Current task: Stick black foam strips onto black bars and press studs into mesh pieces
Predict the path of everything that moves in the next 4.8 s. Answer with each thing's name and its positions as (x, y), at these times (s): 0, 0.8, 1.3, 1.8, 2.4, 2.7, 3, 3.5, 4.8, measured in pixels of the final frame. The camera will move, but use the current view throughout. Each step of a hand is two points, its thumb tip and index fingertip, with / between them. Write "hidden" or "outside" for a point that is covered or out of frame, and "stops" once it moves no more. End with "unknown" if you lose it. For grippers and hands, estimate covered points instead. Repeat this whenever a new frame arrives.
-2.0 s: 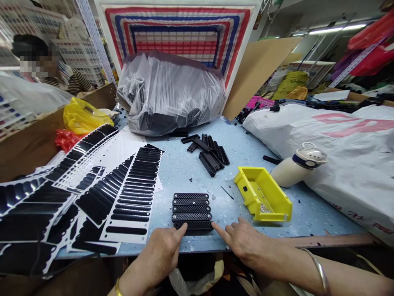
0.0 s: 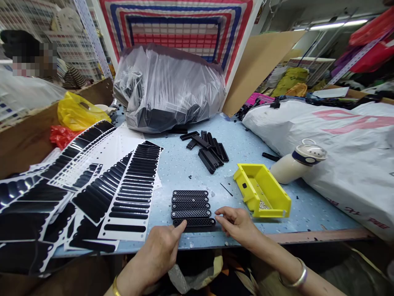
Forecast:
left hand: (175, 235)/(188, 221) (174, 235)/(187, 220) (174, 236)/(188, 220) (174, 236)/(187, 220) (174, 235)/(188, 220) (174, 235)/(188, 220) (163, 236)/(179, 221) (163, 237)/(177, 223) (171, 203)/(168, 188)

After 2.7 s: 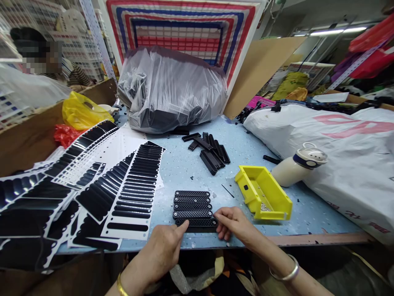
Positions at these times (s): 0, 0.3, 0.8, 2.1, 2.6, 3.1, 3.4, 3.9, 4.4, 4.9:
white backing sheet of black foam strips: (137, 187) (137, 187) (137, 187) (137, 187) (137, 187) (137, 187) (141, 186) (140, 189) (131, 196) (132, 195)
black adhesive foam strip: (127, 227) (127, 227) (127, 227) (127, 227) (127, 227) (127, 227) (127, 227) (127, 227) (130, 239) (123, 243)
left hand: (176, 235)/(190, 220) (166, 236)/(181, 221) (165, 237)/(179, 223) (173, 203)/(171, 188) (178, 209)/(171, 190) (102, 220)/(103, 217) (115, 223)/(117, 221) (117, 213)/(120, 211) (113, 241)/(113, 245) (124, 242)/(128, 241)

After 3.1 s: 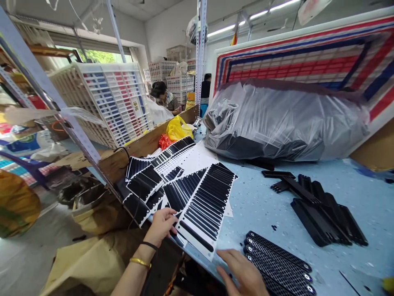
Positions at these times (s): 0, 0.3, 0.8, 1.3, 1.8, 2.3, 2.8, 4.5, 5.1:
black adhesive foam strip: (196, 236) (196, 236) (196, 236) (197, 251) (197, 251) (249, 261) outside outside outside
left hand: (178, 217)/(177, 215) (187, 227)/(185, 226) (191, 219)/(191, 218) (189, 242)/(185, 245) (197, 251)/(198, 252) (179, 219)/(180, 221) (221, 254)/(232, 271) (260, 285)/(252, 285) (243, 277)/(246, 271)
right hand: (216, 263)/(208, 248) (213, 264)/(208, 251) (213, 259)/(208, 259) (213, 263)/(208, 265) (193, 255)/(197, 262) (268, 264)/(264, 265) outside outside outside

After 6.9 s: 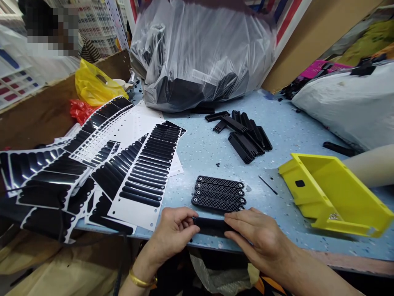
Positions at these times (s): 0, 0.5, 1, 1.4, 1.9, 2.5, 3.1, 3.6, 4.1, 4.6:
black mesh bar with studs: (212, 227) (212, 227) (212, 227) (211, 228) (214, 229) (221, 231) (231, 235) (233, 237) (233, 240) (232, 241)
black adhesive foam strip: (212, 224) (212, 224) (213, 224) (212, 225) (216, 225) (225, 227) (235, 231) (236, 235) (236, 239) (234, 240)
left hand: (197, 227)/(202, 219) (197, 227)/(201, 221) (197, 227)/(201, 220) (196, 219)/(201, 224) (199, 219)/(199, 224) (201, 220)/(199, 224) (200, 222)/(202, 221) (209, 220)/(204, 222) (219, 222)/(202, 223) (201, 210)/(199, 217)
right hand: (233, 226)/(222, 228) (232, 227)/(223, 230) (231, 227)/(222, 230) (229, 226)/(222, 229) (230, 229)/(224, 232) (243, 231)/(225, 224) (256, 237)/(245, 221) (238, 220)/(247, 234) (251, 223)/(250, 240) (244, 222)/(242, 229)

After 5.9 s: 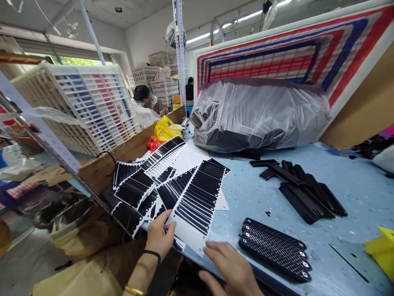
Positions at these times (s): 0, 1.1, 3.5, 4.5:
white backing sheet of black foam strips: (199, 201) (203, 213) stops
black adhesive foam strip: (191, 223) (201, 244) (301, 281) (340, 284)
left hand: (174, 220)/(172, 210) (190, 240)/(191, 250) (283, 262)/(269, 254) (249, 253)/(247, 253)

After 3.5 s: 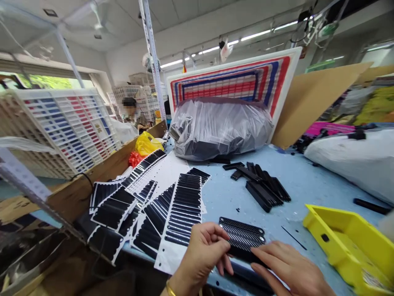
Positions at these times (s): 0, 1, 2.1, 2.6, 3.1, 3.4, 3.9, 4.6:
black mesh bar with studs: (242, 246) (242, 246) (240, 250) (237, 251) (236, 252) stops
black adhesive foam strip: (244, 254) (272, 251) (244, 250) (238, 248) (236, 249) stops
left hand: (234, 243)/(227, 241) (217, 246)/(216, 246) (221, 252)/(226, 244) (221, 251)/(227, 248) (221, 251)/(226, 247) (221, 251)/(227, 249) (222, 250)/(226, 248) (220, 242)/(225, 250)
right hand: (255, 261)/(243, 254) (284, 262)/(274, 258) (266, 259)/(256, 255) (257, 254)/(251, 259) (254, 255)/(251, 260) stops

